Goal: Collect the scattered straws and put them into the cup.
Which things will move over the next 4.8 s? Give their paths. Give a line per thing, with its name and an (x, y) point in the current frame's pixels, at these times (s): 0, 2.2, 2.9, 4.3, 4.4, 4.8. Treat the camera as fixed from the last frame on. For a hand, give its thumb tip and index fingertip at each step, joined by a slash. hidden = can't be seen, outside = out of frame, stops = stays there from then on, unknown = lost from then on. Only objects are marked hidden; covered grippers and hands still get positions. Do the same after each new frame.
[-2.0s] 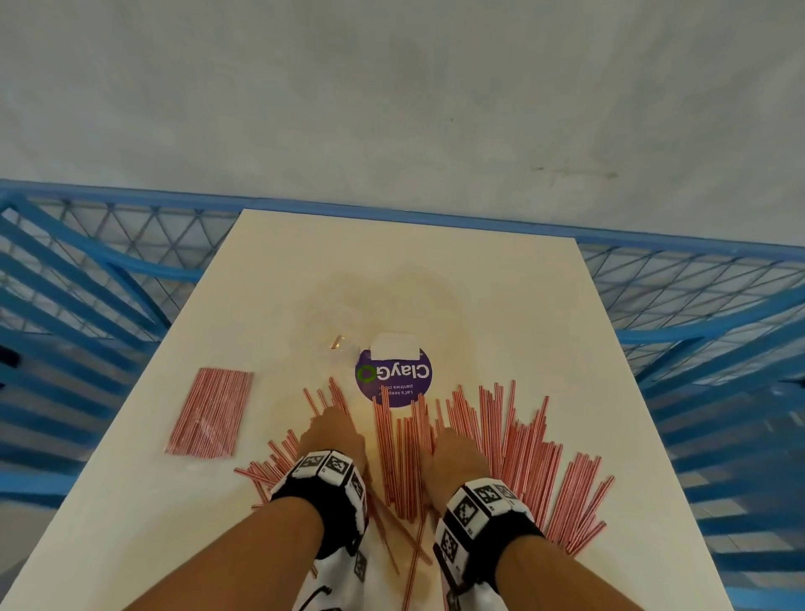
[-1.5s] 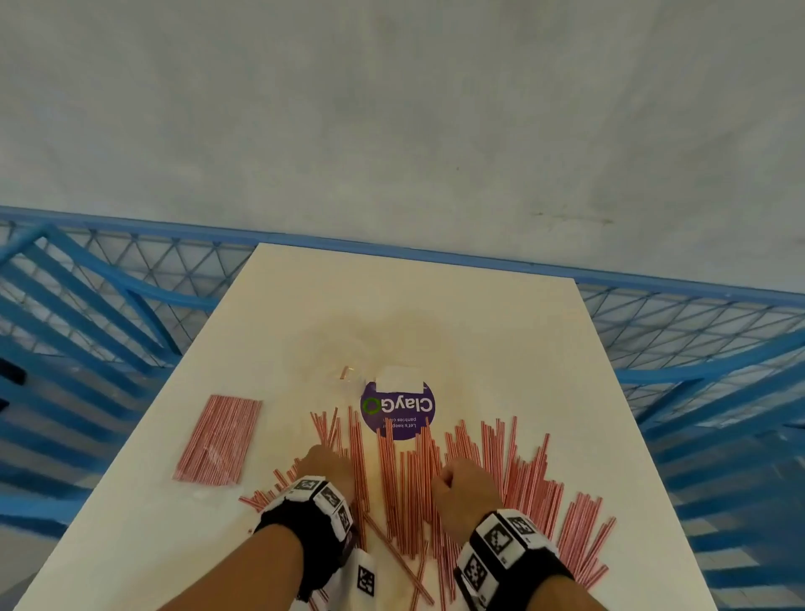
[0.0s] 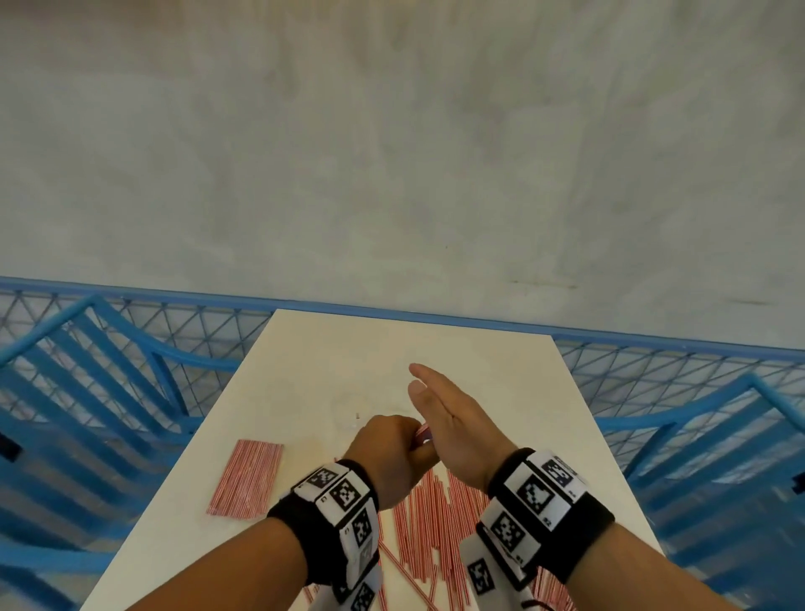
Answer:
small bunch of red straws: (423, 433) (347, 327) (351, 397) stops
left hand: (441, 439)/(420, 465) (358, 327)/(366, 352) (361, 347)/(362, 367) (367, 505)/(363, 515) (361, 498)/(352, 499) (373, 465)/(375, 477)
right hand: (413, 382)/(407, 359) (529, 569)/(550, 589) (419, 503)/(429, 514) (447, 514)/(450, 515) (449, 510)/(453, 514) (443, 479)/(440, 493)

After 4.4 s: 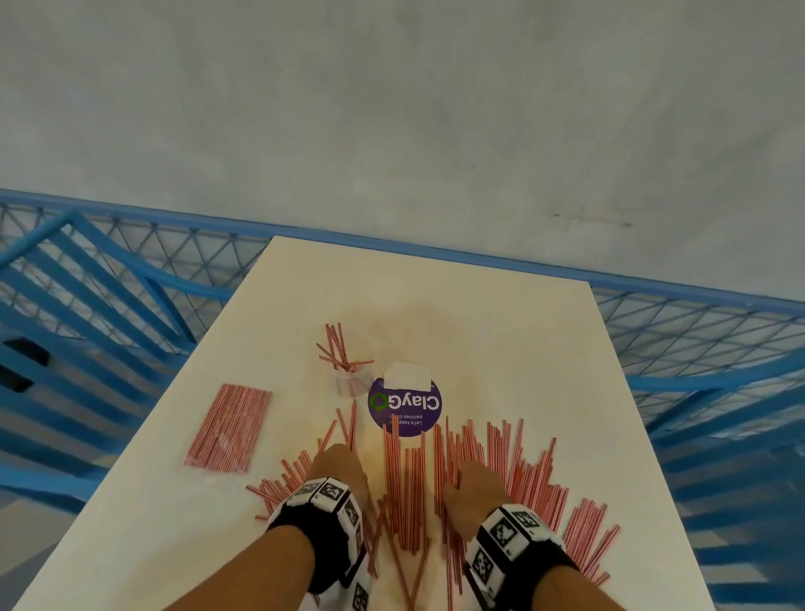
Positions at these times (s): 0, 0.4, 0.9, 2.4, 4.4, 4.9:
bunch of red straws: hidden (375, 410) (405, 368) (473, 392) (470, 332) (473, 339)
left hand: (351, 461)/(342, 458) (364, 430)/(367, 441) (417, 381)/(416, 414) (470, 436)/(460, 451) (513, 288)/(489, 343) (522, 311)/(494, 351)
right hand: (448, 482)/(452, 488) (443, 454)/(438, 469) (397, 452)/(404, 444) (505, 333)/(455, 359) (426, 459)/(427, 450) (424, 455)/(427, 444)

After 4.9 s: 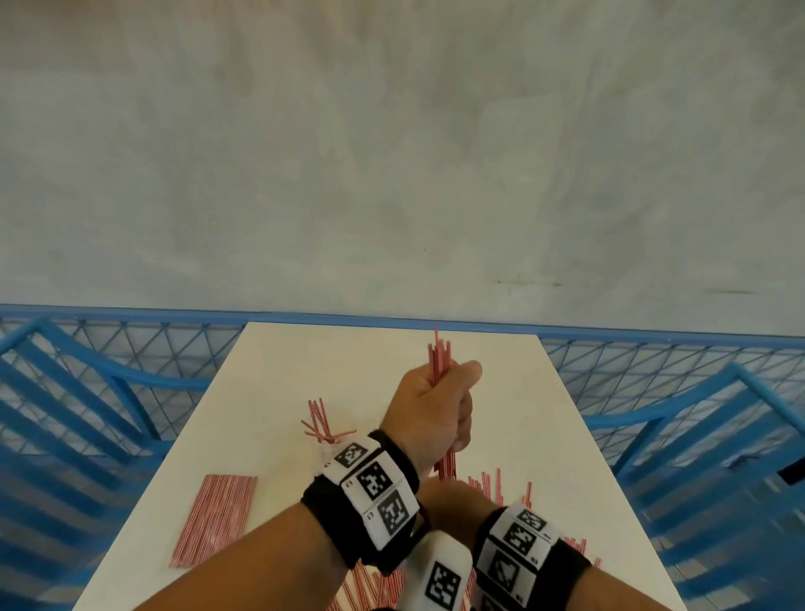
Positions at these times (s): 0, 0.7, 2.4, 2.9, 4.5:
bunch of red straws: (443, 397) (442, 459) (324, 420) stops
left hand: (475, 369)/(457, 403) (463, 462)/(446, 488) unknown
right hand: (414, 510)/(415, 502) (421, 395)/(405, 379) unknown

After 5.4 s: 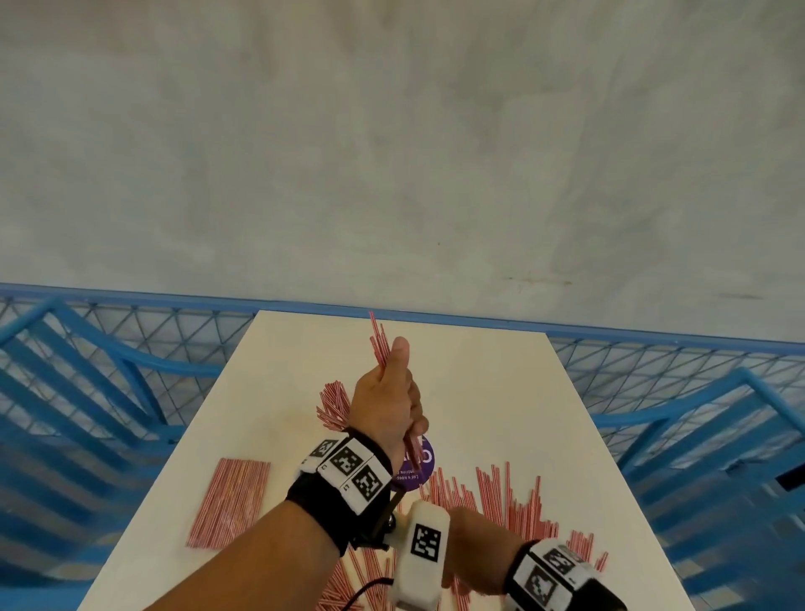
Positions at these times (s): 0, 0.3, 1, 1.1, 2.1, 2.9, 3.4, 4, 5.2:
bunch of red straws: (395, 391) (424, 397) (451, 430) (450, 427) (440, 392) hidden hidden hidden hidden
left hand: (404, 340)/(402, 388) (454, 373)/(443, 419) (465, 430)/(443, 458) (468, 430)/(462, 436) (468, 356)/(451, 391) (363, 356)/(363, 381) (401, 366)/(397, 376) (466, 512)/(445, 507) (474, 425)/(460, 457)
right hand: (422, 535)/(418, 552) (421, 528)/(417, 525) (462, 357)/(442, 338) (440, 374)/(423, 351) (426, 491)/(423, 493) (453, 527)/(470, 547) (486, 508)/(494, 523) (493, 519)/(507, 528) (470, 473)/(464, 484)

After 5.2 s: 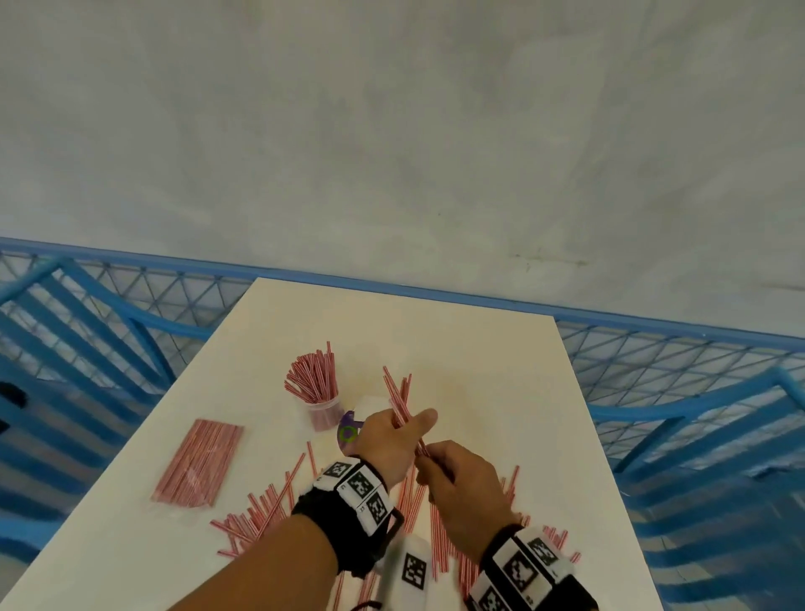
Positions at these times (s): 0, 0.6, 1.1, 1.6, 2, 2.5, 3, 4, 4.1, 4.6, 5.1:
bunch of red straws: (404, 411) (355, 382) (366, 403) (395, 410) (368, 392) (326, 363) (355, 365) (311, 373) (308, 374) (328, 376) hidden
left hand: (435, 406)/(415, 439) (368, 349)/(357, 397) (383, 376)/(391, 421) (401, 421)/(375, 448) (401, 422)/(386, 444) (347, 286)/(336, 337) (387, 330)/(370, 380) (325, 322)/(336, 357) (308, 297)/(328, 329) (322, 321)/(332, 331) (367, 352)/(361, 369)
right hand: (421, 456)/(414, 467) (383, 478)/(381, 503) (417, 348)/(390, 352) (417, 321)/(389, 325) (366, 352)/(370, 332) (364, 510)/(370, 517) (356, 469)/(359, 467) (412, 347)/(410, 331) (422, 382)/(424, 369) (434, 434)/(433, 427) (468, 492)/(481, 504)

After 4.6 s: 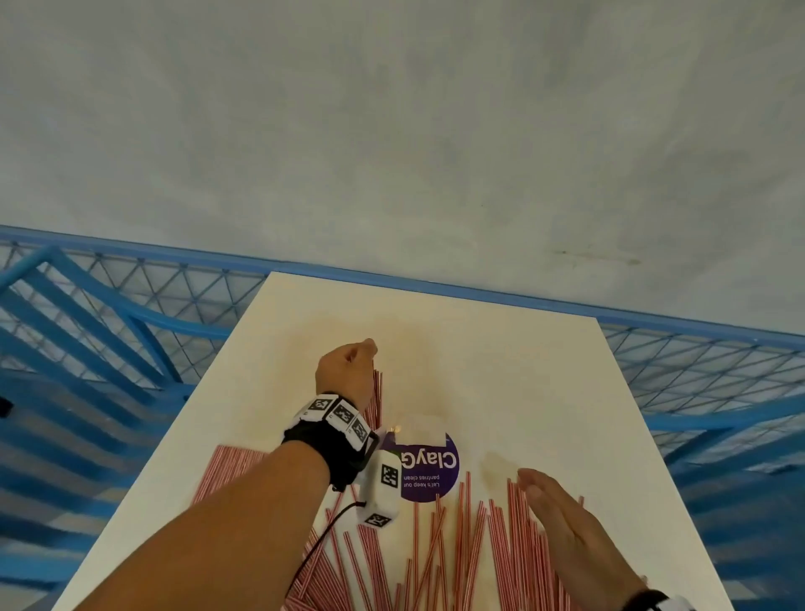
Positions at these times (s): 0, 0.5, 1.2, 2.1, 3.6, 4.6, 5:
bunch of red straws: hidden hidden hidden (543, 507) (492, 465) (461, 460) (450, 449)
left hand: (366, 337)/(376, 347) (434, 383)/(425, 403) (456, 537)/(451, 519) (451, 455)/(457, 472) (539, 476)/(515, 486) (492, 421)/(476, 456) (475, 415)/(472, 457)
right hand: (522, 487)/(509, 470) (547, 544)/(561, 556) (531, 552)/(528, 565) (534, 509)/(526, 523) (500, 530)/(493, 482) (464, 526)/(481, 541) (442, 533)/(464, 541)

